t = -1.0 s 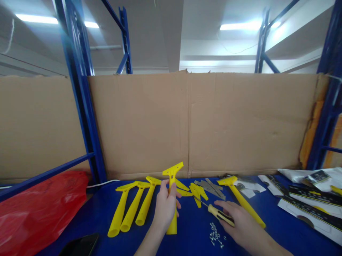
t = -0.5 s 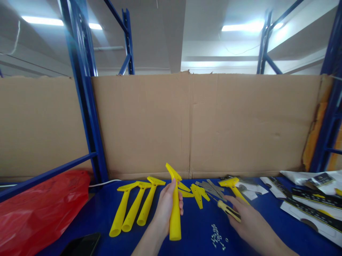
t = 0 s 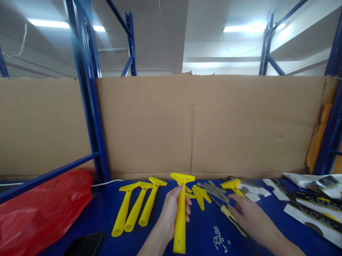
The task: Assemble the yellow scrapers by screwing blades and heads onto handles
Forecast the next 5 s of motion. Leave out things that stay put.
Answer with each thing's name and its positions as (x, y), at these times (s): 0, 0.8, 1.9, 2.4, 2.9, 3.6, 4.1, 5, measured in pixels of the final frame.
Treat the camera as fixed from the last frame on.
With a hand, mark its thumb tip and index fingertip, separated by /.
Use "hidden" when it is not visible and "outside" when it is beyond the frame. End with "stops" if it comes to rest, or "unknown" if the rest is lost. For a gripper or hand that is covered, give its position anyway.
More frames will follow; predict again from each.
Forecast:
yellow scraper handle: (181, 211) (189, 215) (194, 225) (199, 227) (201, 226) (208, 225) (216, 224) (219, 222)
steel scraper blade: hidden (215, 187) (197, 190) (196, 196) (194, 194) (197, 191) (206, 187) (208, 185)
left hand: (182, 185)/(187, 188) (189, 194)/(193, 196) (199, 204)/(193, 192) (193, 190)/(195, 195) (189, 191)/(193, 193) (192, 190)/(194, 192) (188, 186)/(193, 192) (198, 212)/(199, 211)
right hand: (229, 202)/(225, 197) (224, 192)/(217, 190) (205, 193)/(202, 192) (202, 196)/(199, 199) (203, 192)/(201, 191) (200, 192)/(195, 204) (205, 190)/(203, 204) (206, 190)/(206, 199)

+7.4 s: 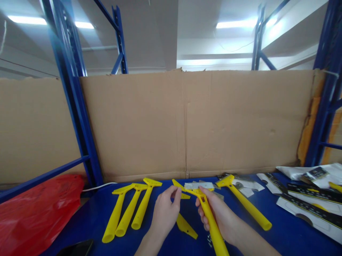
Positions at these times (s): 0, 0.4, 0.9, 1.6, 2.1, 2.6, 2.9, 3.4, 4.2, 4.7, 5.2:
yellow scraper handle: (211, 220) (208, 224) (208, 223) (207, 224) (208, 224) (207, 225) (209, 224) (211, 223) (206, 224) (204, 227) (204, 227)
steel scraper blade: (199, 186) (196, 190) (197, 190) (195, 191) (194, 192) (195, 192) (197, 190) (200, 186) (194, 191) hidden hidden
yellow scraper head plate: (186, 227) (186, 227) (186, 227) (186, 227) (186, 227) (186, 227) (186, 227) (186, 226) (172, 182) (193, 194) (193, 196)
left hand: (181, 189)/(183, 195) (187, 188)/(188, 196) (189, 190)/(189, 194) (192, 189)/(188, 198) (192, 191)/(188, 197) (191, 190)/(189, 197) (185, 184)/(185, 196) (188, 233)/(190, 221) (174, 181)/(173, 179) (187, 189)/(188, 192) (187, 191)/(190, 193)
right hand: (201, 187)/(197, 203) (196, 191)/(192, 209) (196, 192)/(193, 210) (196, 191)/(192, 211) (199, 189)/(192, 212) (196, 194)/(192, 211) (198, 192)/(195, 207) (198, 197)/(195, 201) (195, 208)/(191, 206) (193, 213)/(189, 209) (190, 204)/(188, 211)

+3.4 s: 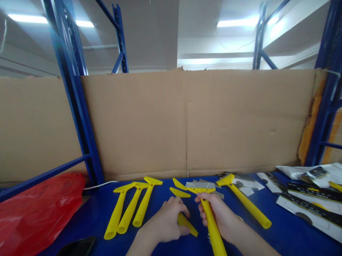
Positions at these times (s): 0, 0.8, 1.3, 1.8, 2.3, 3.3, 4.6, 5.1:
yellow scraper handle: (211, 221) (206, 223) (205, 225) (204, 225) (205, 223) (219, 213) (216, 214) (208, 219)
steel scraper blade: (200, 185) (195, 189) hidden hidden hidden hidden (208, 177) (196, 184)
yellow scraper head plate: (186, 224) (173, 181) (193, 193) (193, 194) (191, 192) (214, 178) (207, 181) (196, 189)
left hand: (189, 231)/(191, 219) (175, 180)/(174, 178) (187, 188)/(189, 190) (188, 190)/(190, 192) (187, 191)/(188, 187) (206, 228)/(214, 229) (197, 208)/(200, 208) (185, 189)/(184, 193)
right hand: (198, 195)/(196, 200) (196, 207)/(192, 204) (194, 211)/(190, 207) (191, 202)/(189, 209) (194, 195)/(190, 206) (211, 178)/(208, 184) (206, 182)/(203, 188) (196, 192)/(193, 200)

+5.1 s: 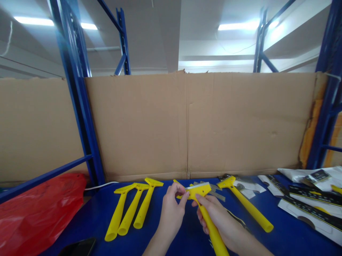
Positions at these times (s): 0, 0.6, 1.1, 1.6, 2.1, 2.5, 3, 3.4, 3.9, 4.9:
yellow scraper handle: (209, 222) (208, 223) (208, 223) (213, 221) (217, 222) (197, 178) (182, 176) (182, 176) (186, 175) (188, 174)
steel scraper blade: (197, 186) (195, 187) (194, 188) (200, 185) (197, 189) (194, 192) (191, 196) (191, 197) (192, 204) hidden
left hand: (187, 191)/(185, 194) (186, 191)/(183, 190) (187, 193)/(182, 189) (188, 200)/(191, 188) (188, 199)/(194, 195) (187, 202)/(191, 204) (188, 199)/(186, 201) (189, 200)/(187, 201) (196, 200)/(193, 201) (200, 204)/(198, 204)
right hand: (197, 194)/(195, 202) (197, 196)/(194, 204) (197, 197)/(193, 206) (200, 191)/(196, 200) (199, 192)/(195, 204) (203, 187)/(194, 196) (208, 223)/(215, 226) (213, 224)/(211, 228) (198, 203)/(196, 207) (197, 201)/(194, 207)

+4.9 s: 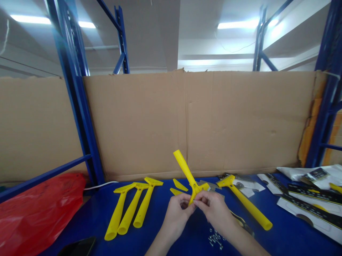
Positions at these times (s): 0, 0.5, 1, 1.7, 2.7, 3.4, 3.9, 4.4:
yellow scraper handle: (187, 173) (187, 172) (177, 173) (175, 173) stops
yellow and black screwdriver: (235, 216) (235, 216) (229, 207) (222, 197) (213, 200) stops
left hand: (199, 203)/(198, 203) (201, 202)/(198, 204) (192, 196)/(187, 197) (189, 195)/(186, 196) (187, 196)/(185, 198) (184, 196)/(183, 198) stops
right hand: (196, 200)/(194, 205) (197, 199)/(201, 205) (208, 191)/(208, 195) (226, 200)/(222, 195) (213, 202)/(210, 201) (214, 195)/(212, 186) (214, 193)/(211, 189) (217, 189)/(213, 188)

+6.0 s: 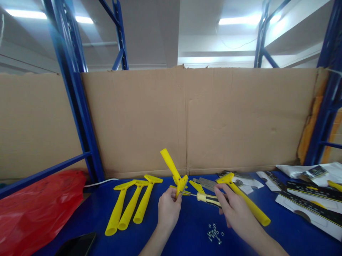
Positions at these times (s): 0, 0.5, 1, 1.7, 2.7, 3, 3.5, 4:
right hand: (214, 188)/(211, 188) (214, 189)/(212, 187) (214, 199)/(210, 185) (215, 191)/(214, 183) (214, 191)/(213, 183) (215, 192)/(214, 183) stops

